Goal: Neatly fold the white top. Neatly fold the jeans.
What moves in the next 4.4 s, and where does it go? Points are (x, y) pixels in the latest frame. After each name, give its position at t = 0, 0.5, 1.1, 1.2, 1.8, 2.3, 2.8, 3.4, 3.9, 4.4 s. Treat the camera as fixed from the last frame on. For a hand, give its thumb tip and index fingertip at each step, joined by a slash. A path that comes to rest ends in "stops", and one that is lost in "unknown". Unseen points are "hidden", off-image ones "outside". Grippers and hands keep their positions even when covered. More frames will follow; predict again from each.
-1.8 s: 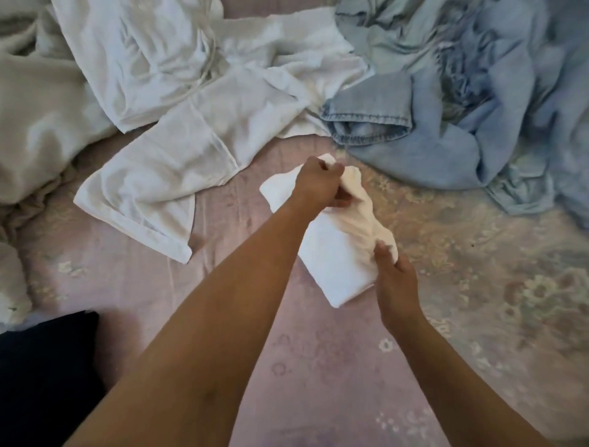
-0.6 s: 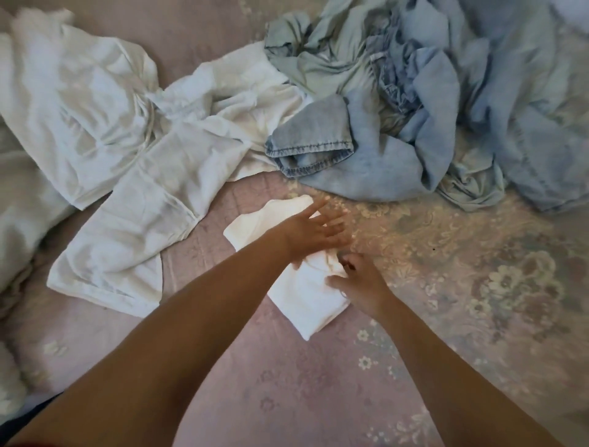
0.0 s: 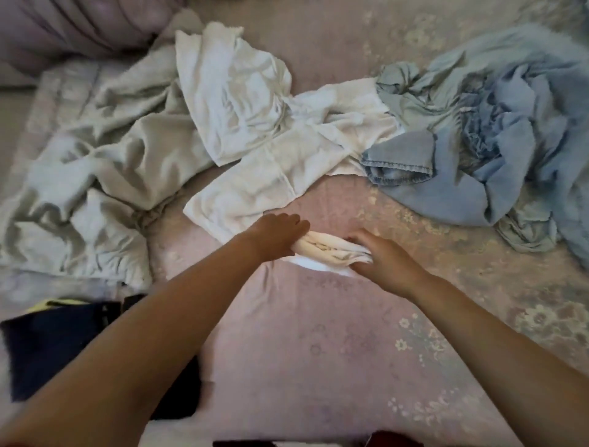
small folded white top: (322, 253) (125, 339) (88, 333) (83, 335) (66, 347) (57, 365) stops
long white shirt: (294, 157) (294, 157) (294, 157) (294, 157) (294, 157) (294, 157) (294, 157) (293, 175) (288, 199) (275, 260)
left hand: (292, 248)/(297, 227) (42, 378)/(54, 343) (11, 446)/(25, 383) (11, 430)/(18, 375) (35, 406)/(23, 364) (151, 284)/(149, 249) (237, 282)/(219, 260) (236, 285)/(217, 262) (270, 304)/(265, 267) (196, 372)/(216, 356)
right hand: (344, 262)/(335, 245) (117, 364)/(98, 346) (105, 409)/(61, 387) (105, 422)/(73, 390) (61, 392)/(51, 358) (214, 294)/(210, 261) (273, 225)/(262, 202) (296, 267)/(283, 255) (273, 302)/(274, 298) (237, 380)/(244, 382)

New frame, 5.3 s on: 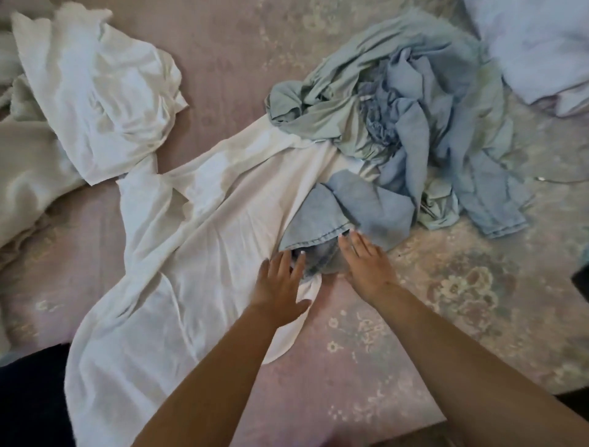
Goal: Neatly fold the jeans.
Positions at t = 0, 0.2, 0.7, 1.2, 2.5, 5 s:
light blue jeans: (414, 152) (414, 152) (427, 131) (483, 111) (388, 236) hidden
left hand: (308, 296)/(299, 247) (324, 257)/(317, 211) (292, 208)/(296, 210) (263, 195)/(268, 205) (309, 272)/(298, 236) unknown
right hand: (344, 266)/(341, 228) (363, 245)/(354, 206) (389, 215)/(386, 216) (415, 240)/(417, 250) (405, 230)/(406, 203) unknown

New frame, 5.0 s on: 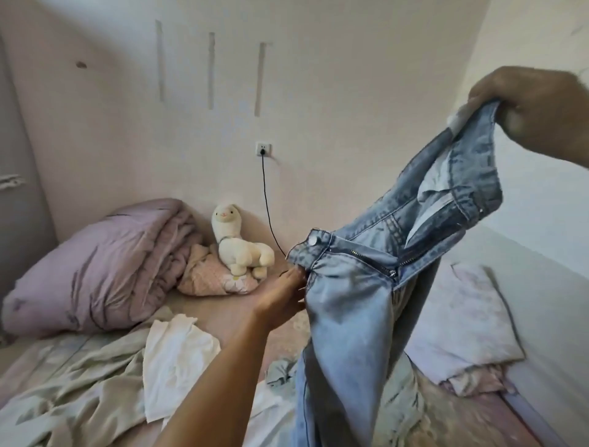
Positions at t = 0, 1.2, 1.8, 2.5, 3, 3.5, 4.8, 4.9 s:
light blue jeans: (359, 313) (441, 239) (465, 211) (456, 203) (437, 210) (432, 212) (393, 224) (397, 227)
left hand: (310, 258)/(321, 268) (315, 62)/(325, 57) outside outside (334, 12)/(314, 18) (350, 47)/(285, 17) (347, 92)/(344, 66) (358, 95)/(378, 73)
right hand: (496, 102)/(471, 100) outside outside outside outside (530, 67)/(568, 78) (439, 109)/(443, 106) (446, 102)/(445, 103)

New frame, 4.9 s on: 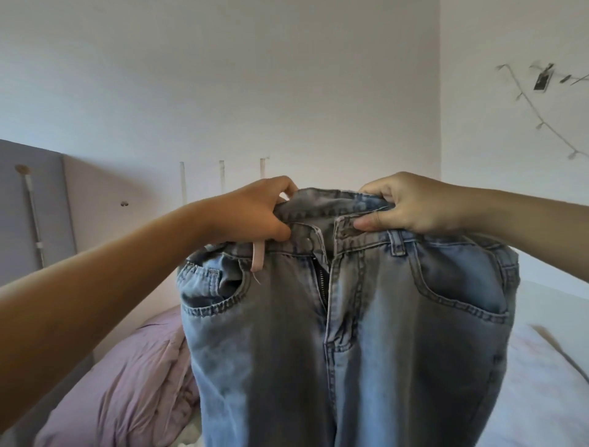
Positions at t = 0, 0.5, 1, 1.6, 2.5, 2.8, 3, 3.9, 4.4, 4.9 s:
light blue jeans: (341, 332) (349, 386) outside outside outside outside outside outside outside outside
left hand: (289, 232)/(299, 216) (332, 328)/(309, 309) outside outside outside outside outside outside outside outside
right hand: (351, 228)/(356, 225) (365, 280)/(355, 277) outside/(365, 417) outside outside outside outside outside outside outside

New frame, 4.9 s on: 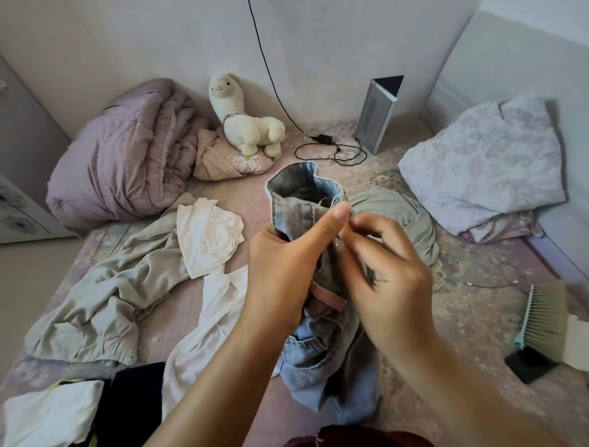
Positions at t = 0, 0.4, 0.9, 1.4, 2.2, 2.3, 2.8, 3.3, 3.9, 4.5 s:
light blue jeans: (327, 304) (331, 305) (331, 310) (325, 311) (317, 310) (316, 309) (323, 305) (328, 297) (303, 281) (342, 251)
left hand: (352, 205)/(340, 227) (325, 212)/(331, 217) (320, 220)/(319, 220) (329, 224)/(322, 222) (311, 223)/(312, 222) (310, 215)/(306, 207) (317, 223)/(315, 212) (316, 214)/(310, 195) (304, 196)/(309, 164) (218, 194)/(207, 183)
right hand: (348, 233)/(347, 219) (346, 230)/(348, 221) (341, 235)/(341, 237) (340, 234)/(340, 237) (325, 232)/(329, 237) (322, 228)/(336, 235) (326, 228)/(334, 244) (328, 213)/(354, 250) (343, 229)/(346, 188) (383, 86)/(385, 74)

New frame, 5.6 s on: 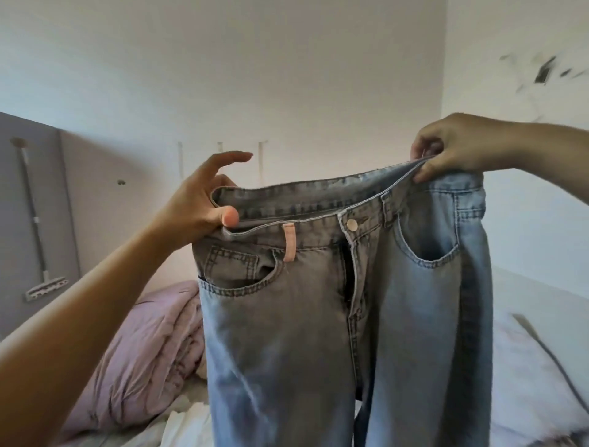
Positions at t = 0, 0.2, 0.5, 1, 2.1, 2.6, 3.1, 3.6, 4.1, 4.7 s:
light blue jeans: (350, 313) (352, 302) (362, 315) (333, 419) outside outside outside outside outside outside
left hand: (237, 210)/(256, 162) (234, 221)/(262, 189) (259, 253)/(231, 239) (253, 320)/(252, 317) outside outside outside outside outside outside
right hand: (412, 185)/(411, 168) (415, 168)/(415, 155) (426, 188)/(428, 178) (412, 304)/(414, 304) outside outside outside outside outside outside

